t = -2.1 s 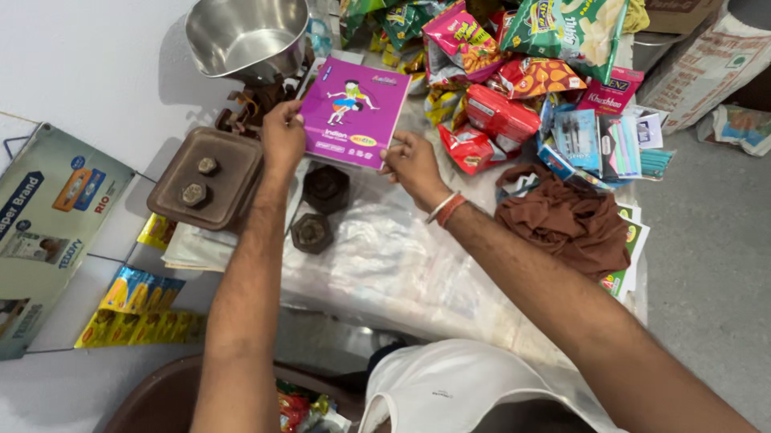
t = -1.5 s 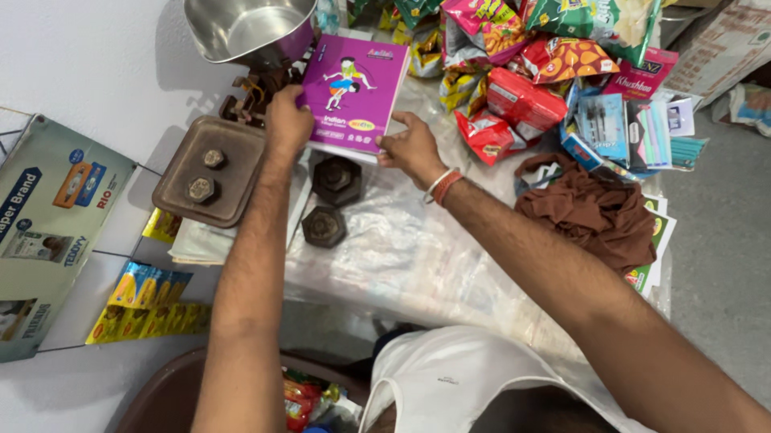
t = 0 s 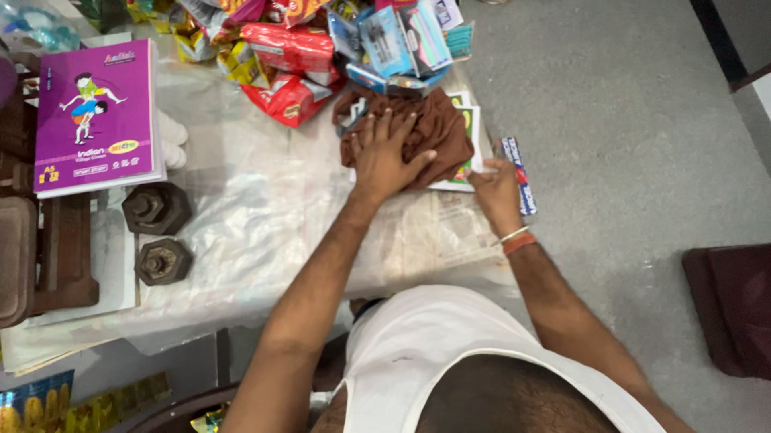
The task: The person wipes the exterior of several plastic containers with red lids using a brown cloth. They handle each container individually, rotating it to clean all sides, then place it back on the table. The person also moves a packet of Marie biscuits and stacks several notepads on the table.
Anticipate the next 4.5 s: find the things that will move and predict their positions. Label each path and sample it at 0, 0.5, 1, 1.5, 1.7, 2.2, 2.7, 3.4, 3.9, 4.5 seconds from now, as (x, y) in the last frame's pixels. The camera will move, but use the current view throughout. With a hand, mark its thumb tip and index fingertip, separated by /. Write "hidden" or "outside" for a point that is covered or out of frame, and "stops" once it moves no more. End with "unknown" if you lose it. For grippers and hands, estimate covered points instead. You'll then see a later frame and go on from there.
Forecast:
brown cloth: (410, 138) (452, 141) (390, 133) (424, 172) (389, 139) (324, 95) (443, 168) (370, 138) (364, 141) (435, 112)
green notebook with flowering tree: (455, 154) (390, 146) (441, 160) (442, 147) (463, 163) (481, 139) (425, 144) (454, 164) (498, 175) (306, 186)
left hand: (432, 156)/(411, 113) (492, 171)/(472, 139) (417, 153)/(402, 127) (453, 210)/(451, 178) (423, 165)/(411, 139) (329, 56)/(324, 82) (487, 191)/(484, 169) (414, 151)/(400, 127) (404, 167)/(392, 151) (270, 209)/(268, 172)
right hand: (468, 173)/(486, 162) (465, 184)/(474, 162) (493, 185)/(493, 175) (490, 188)/(486, 174) (496, 191)/(495, 182) (572, 143)/(558, 142) (496, 189)/(508, 157) (498, 180)/(495, 172) (556, 175)/(562, 153) (353, 287)/(325, 273)

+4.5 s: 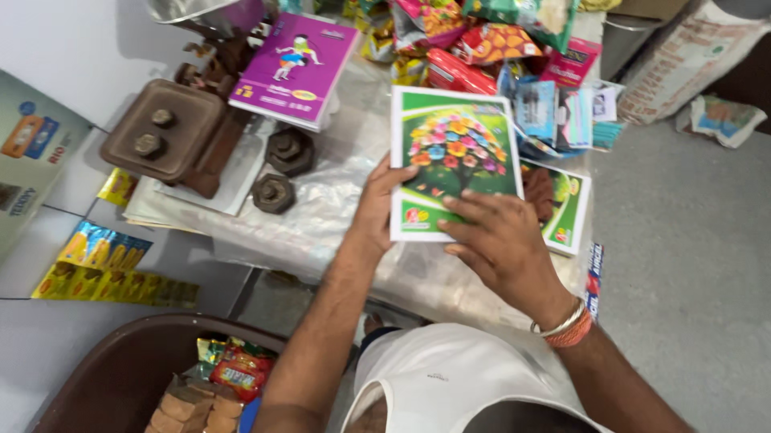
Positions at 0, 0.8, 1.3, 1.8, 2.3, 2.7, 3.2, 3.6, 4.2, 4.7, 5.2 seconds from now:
brown cloth: (538, 192) (538, 192) (538, 192) (538, 192) (506, 211) (485, 197) (470, 189) (473, 194) (464, 175) (502, 208) (446, 169)
green notebook with flowering tree: (455, 162) (318, 70) (306, 49) (301, 58) stops
green notebook with flowering tree: (561, 210) (561, 210) (561, 210) (561, 210) (561, 210) (555, 204) (547, 194) (541, 209) (531, 231) (527, 247) (576, 230)
left hand: (415, 168)/(424, 144) (254, 90)/(253, 71) (254, 81)/(244, 60) (267, 87)/(254, 64) (485, 207)/(488, 174) (514, 218)/(518, 186) (513, 211)/(512, 188) (516, 221)/(518, 195) (511, 195)/(507, 172) (563, 235)/(566, 211) (486, 183)/(479, 172)
right hand: (454, 251)/(446, 225) (355, 81)/(356, 63) (342, 71)/(347, 56) (358, 87)/(374, 72) (571, 233)/(580, 229) (574, 245)/(578, 250) (571, 234)/(578, 242) (560, 246)/(560, 255) (543, 274)/(545, 269) (543, 270)/(539, 267) (595, 283)/(597, 283)

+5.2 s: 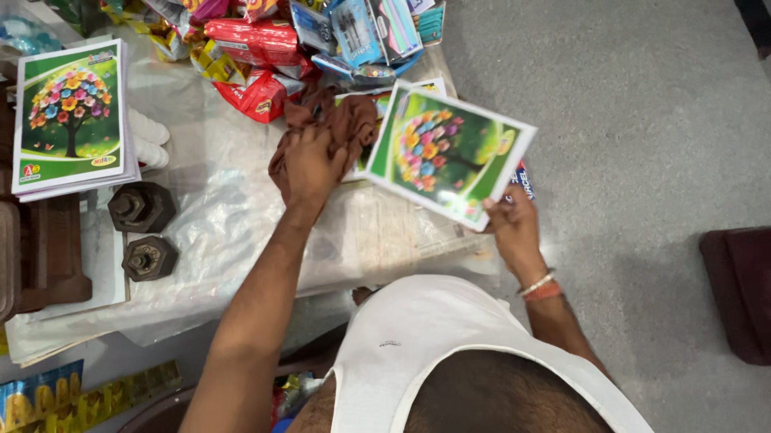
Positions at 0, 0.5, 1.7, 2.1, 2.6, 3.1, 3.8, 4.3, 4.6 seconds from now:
brown cloth: (323, 138) (348, 121) (345, 126) (339, 151) (341, 144) (342, 137) stops
green notebook with flowering tree: (448, 154) (411, 173) (435, 176) (498, 103) (317, 132) (108, 132) (57, 100) (53, 102) (56, 111)
left hand: (343, 150)/(331, 141) (349, 137)/(334, 151) (374, 139)/(366, 121) (388, 171)/(374, 136) (297, 195)/(251, 156) (41, 170)/(37, 152) (2, 148)/outside outside (70, 192)/(50, 176)
right hand: (486, 199)/(490, 196) (464, 197)/(458, 191) (510, 195)/(501, 184) (520, 189)/(524, 176) (351, 201)/(354, 177) (173, 176)/(174, 147) (97, 149)/(99, 116) (119, 146)/(127, 108) (198, 182)/(202, 154)

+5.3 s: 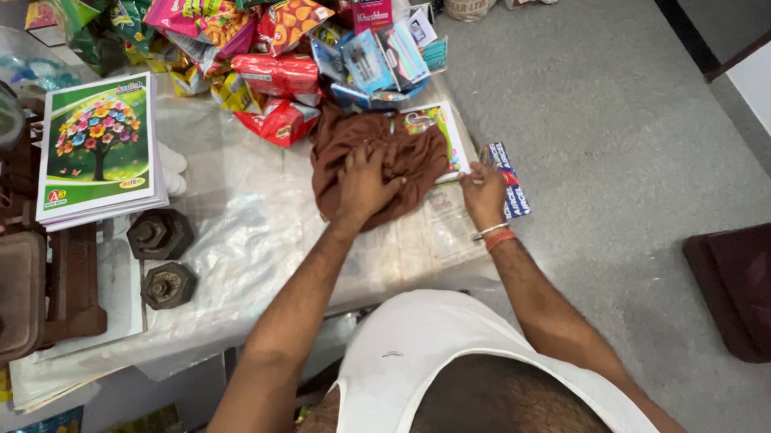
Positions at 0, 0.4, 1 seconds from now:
left hand: (403, 182)/(385, 147) (406, 183)/(386, 149) (423, 186)/(411, 155)
right hand: (462, 173)/(472, 164) (452, 182)/(463, 171) (460, 198)/(460, 190)

